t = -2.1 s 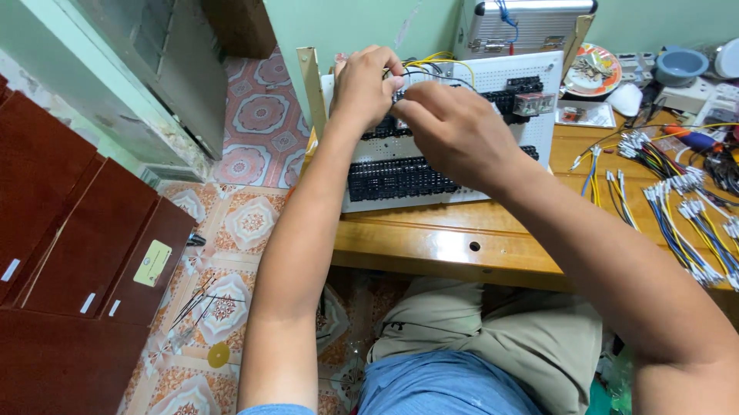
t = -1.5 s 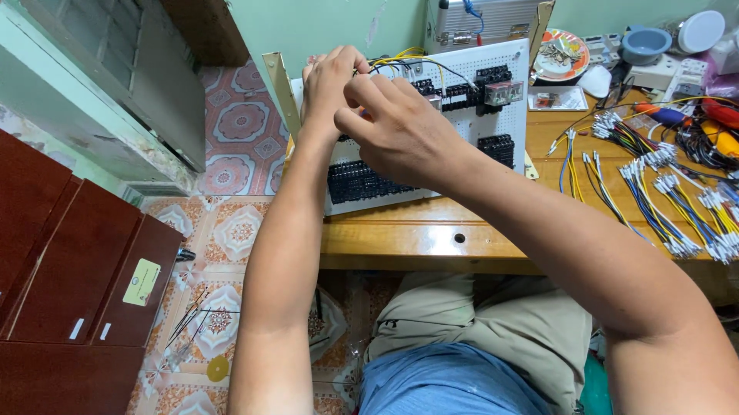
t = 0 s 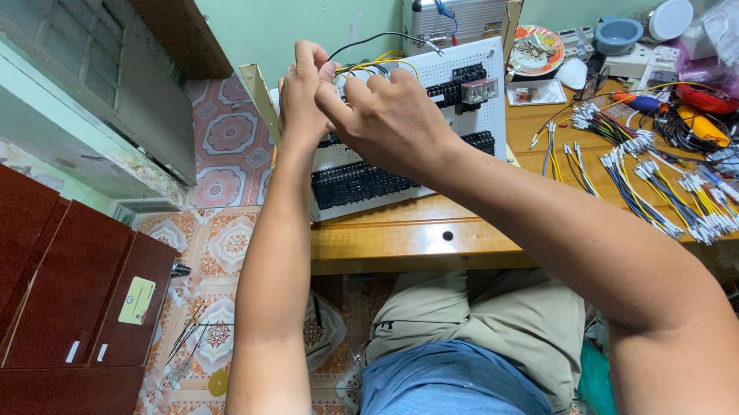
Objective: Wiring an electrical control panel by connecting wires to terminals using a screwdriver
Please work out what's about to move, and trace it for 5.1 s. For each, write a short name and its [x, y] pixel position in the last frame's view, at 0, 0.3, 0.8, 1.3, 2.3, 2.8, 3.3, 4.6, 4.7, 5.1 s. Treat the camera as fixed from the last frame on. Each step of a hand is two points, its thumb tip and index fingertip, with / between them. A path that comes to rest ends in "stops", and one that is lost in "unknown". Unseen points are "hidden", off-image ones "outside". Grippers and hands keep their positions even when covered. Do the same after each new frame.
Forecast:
orange and blue screwdriver: hidden hidden hidden hidden [498, 200] [494, 209] [510, 206] [539, 196] stops
black wire with white ends: [379, 36] [379, 37] [378, 37] [378, 40] [517, 189] [502, 191] [496, 183] [496, 201] stops
left hand: [330, 65]/[323, 64] [328, 66]/[322, 67] [329, 65]/[323, 66] [332, 68]/[323, 68] [463, 196]/[459, 190] [466, 211]/[465, 212] [465, 224]/[469, 219] [466, 245]/[472, 236] stops
right hand: [344, 103]/[329, 84] [329, 120]/[330, 86] [344, 104]/[323, 77] [344, 116]/[331, 95] [465, 185]/[466, 183] [473, 202]/[476, 205] [479, 204]/[481, 208] [492, 194]/[496, 192] [493, 192]/[495, 189] [500, 186]/[503, 186]

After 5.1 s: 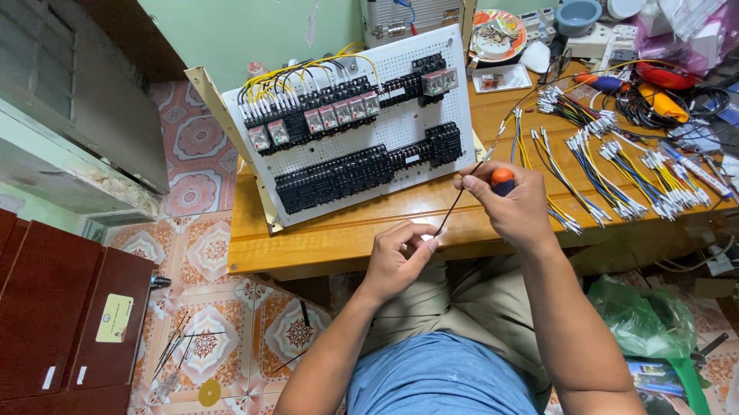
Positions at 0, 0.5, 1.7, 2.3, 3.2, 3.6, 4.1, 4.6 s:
orange and blue screwdriver: [502, 181] [505, 181] [519, 202] [530, 206] [592, 282] [675, 260] [665, 204] [643, 207]
black wire with white ends: [462, 191] [464, 189] [451, 215] [453, 215] [503, 249] [599, 252] [599, 168] [568, 173]
left hand: [435, 240]/[439, 230] [432, 241]/[436, 232] [407, 227]/[405, 227] [405, 225]/[404, 223] [455, 214]/[466, 219] [468, 205]/[468, 187] [469, 210]/[465, 202] [471, 209]/[466, 203]
right hand: [461, 177]/[463, 177] [463, 174]/[463, 169] [481, 198]/[482, 198] [489, 207]/[490, 203] [553, 281]/[553, 282] [623, 252]/[625, 246] [626, 194]/[633, 198] [609, 206]/[619, 202]

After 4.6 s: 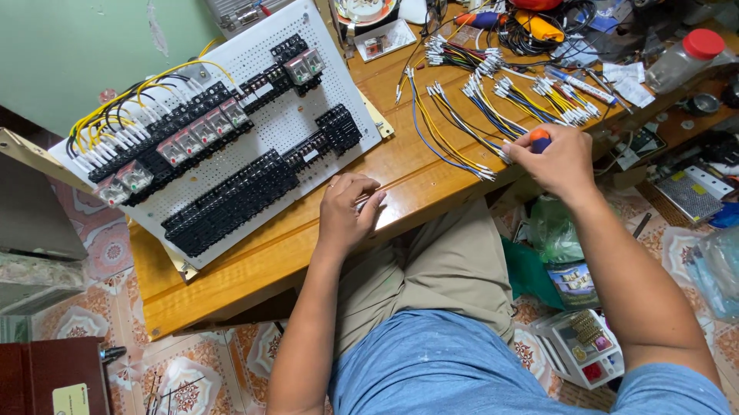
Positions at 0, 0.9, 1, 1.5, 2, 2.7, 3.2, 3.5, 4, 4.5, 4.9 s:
orange and blue screwdriver: [539, 141] [537, 156] [539, 156] [554, 165] [447, 178] [165, 149] [115, 172] hidden hidden hidden hidden
left hand: [384, 192]/[378, 188] [384, 193]/[378, 189] [384, 193]/[377, 189] [360, 194]/[358, 189] [76, 136]/[73, 126] [89, 119]/[103, 108] [102, 118]/[112, 114] [128, 118]/[109, 118] [123, 121]/[109, 120] stops
right hand: [511, 148]/[518, 141] [518, 159]/[518, 155] [517, 159]/[518, 152] [534, 177]/[526, 145] [434, 198]/[428, 153] [167, 158]/[160, 144] [120, 179]/[106, 173] [103, 205]/[103, 212] [97, 199]/[84, 212] [99, 196]/[99, 200] [89, 195]/[77, 197]

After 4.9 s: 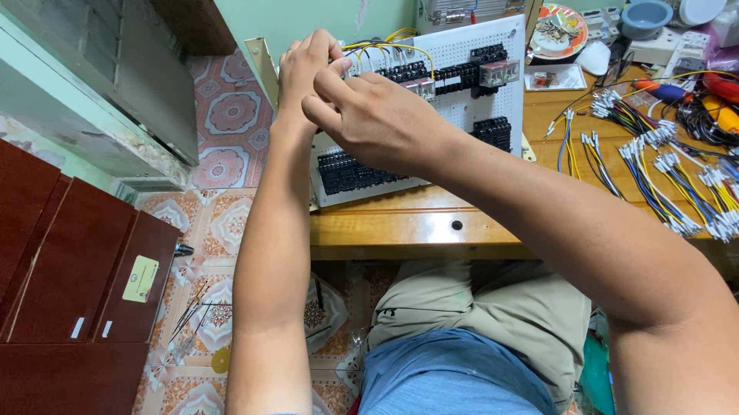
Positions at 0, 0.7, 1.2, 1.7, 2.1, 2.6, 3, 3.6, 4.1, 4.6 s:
orange and blue screwdriver: hidden hidden hidden hidden hidden hidden hidden [473, 45] [451, 72] hidden
left hand: [342, 65]/[334, 62] [342, 58]/[330, 54] [342, 51]/[327, 53] [342, 51]/[327, 57] [339, 52]/[327, 56] [342, 49]/[327, 55] [342, 48]/[326, 57] [357, 32]/[346, 34] [401, 35]/[388, 37] [399, 35]/[385, 37]
right hand: [334, 112]/[328, 110] [340, 118]/[336, 124] [347, 92]/[337, 71] [342, 98]/[337, 94] [337, 95]/[330, 93] [337, 96]/[333, 94] [334, 99]/[328, 101] [453, 40]/[480, 30] [438, 71]/[458, 63] [442, 82]/[440, 70]

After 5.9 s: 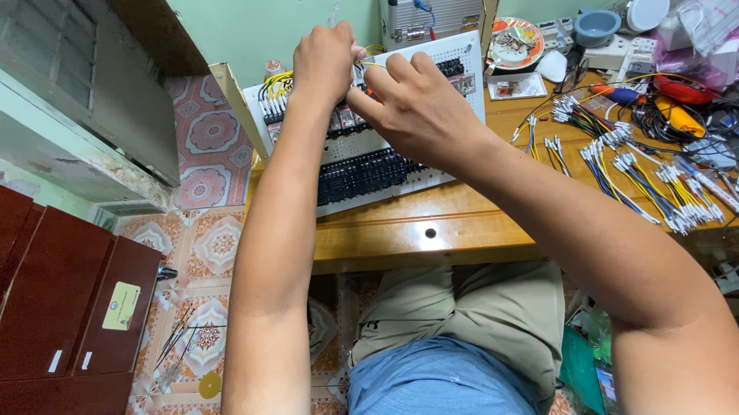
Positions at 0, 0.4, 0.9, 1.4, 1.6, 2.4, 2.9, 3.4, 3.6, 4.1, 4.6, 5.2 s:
orange and blue screwdriver: hidden [371, 87] hidden hidden hidden hidden hidden [483, 160] [474, 207] [479, 203] [487, 199] [472, 205]
black wire with white ends: hidden hidden [283, 77] [380, 206] [384, 207] [403, 217] [404, 218] [395, 214] [388, 220] [432, 223] [450, 218] [453, 188]
left hand: [358, 48]/[345, 47] [354, 39]/[341, 38] [268, 78]/[276, 78] [377, 198]/[383, 206] [385, 198]/[391, 211] [400, 211]/[401, 218] [401, 212]/[401, 219] [395, 208]/[396, 217] [389, 205]/[396, 214] [437, 209]/[442, 213] [440, 233]/[444, 225] [436, 212]/[441, 205]
right hand: [379, 96]/[371, 99] [381, 90]/[380, 98] [373, 100]/[376, 76] [362, 104]/[375, 82] [386, 96]/[374, 77] [364, 97]/[378, 72] [380, 86]/[386, 88] [474, 135]/[469, 152] [445, 209]/[448, 201] [455, 196]/[451, 198] [476, 178]/[471, 180] [444, 202]/[444, 196]

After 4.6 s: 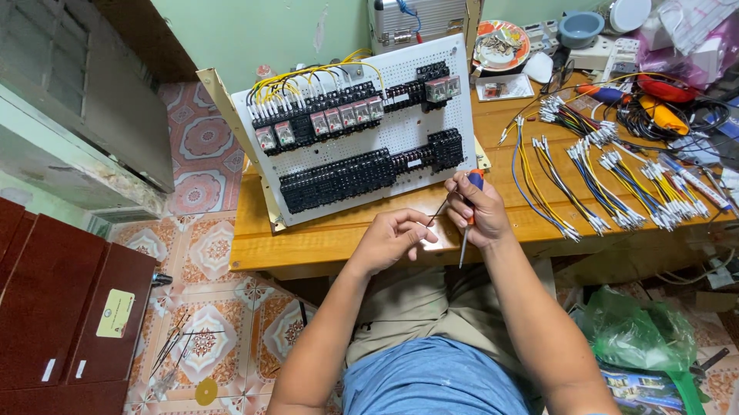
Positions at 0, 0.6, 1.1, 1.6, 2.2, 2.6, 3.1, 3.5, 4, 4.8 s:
orange and blue screwdriver: [471, 196] [457, 203] [453, 204] [455, 203] [457, 202] [459, 200] [465, 199] [464, 199] [463, 200] [471, 201]
black wire with white ends: [435, 216] [438, 186] [441, 190] [437, 196] [426, 209] [422, 210] [423, 204] [420, 204] [417, 204] [415, 198]
left hand: [426, 231]/[430, 223] [422, 210]/[427, 203] [420, 213]/[419, 198] [419, 226]/[418, 208] [419, 240]/[417, 223] [407, 238]/[409, 221] [404, 224]/[405, 218] [401, 219]/[400, 218] [396, 211]/[394, 212] [389, 206]/[385, 207]
right hand: [460, 176]/[455, 178] [430, 200]/[430, 194] [424, 203]/[427, 195] [426, 200]/[430, 195] [428, 196]/[434, 196] [430, 192]/[437, 195] [435, 186]/[444, 190] [436, 191]/[444, 192] [434, 193]/[439, 190] [447, 190]/[450, 185]

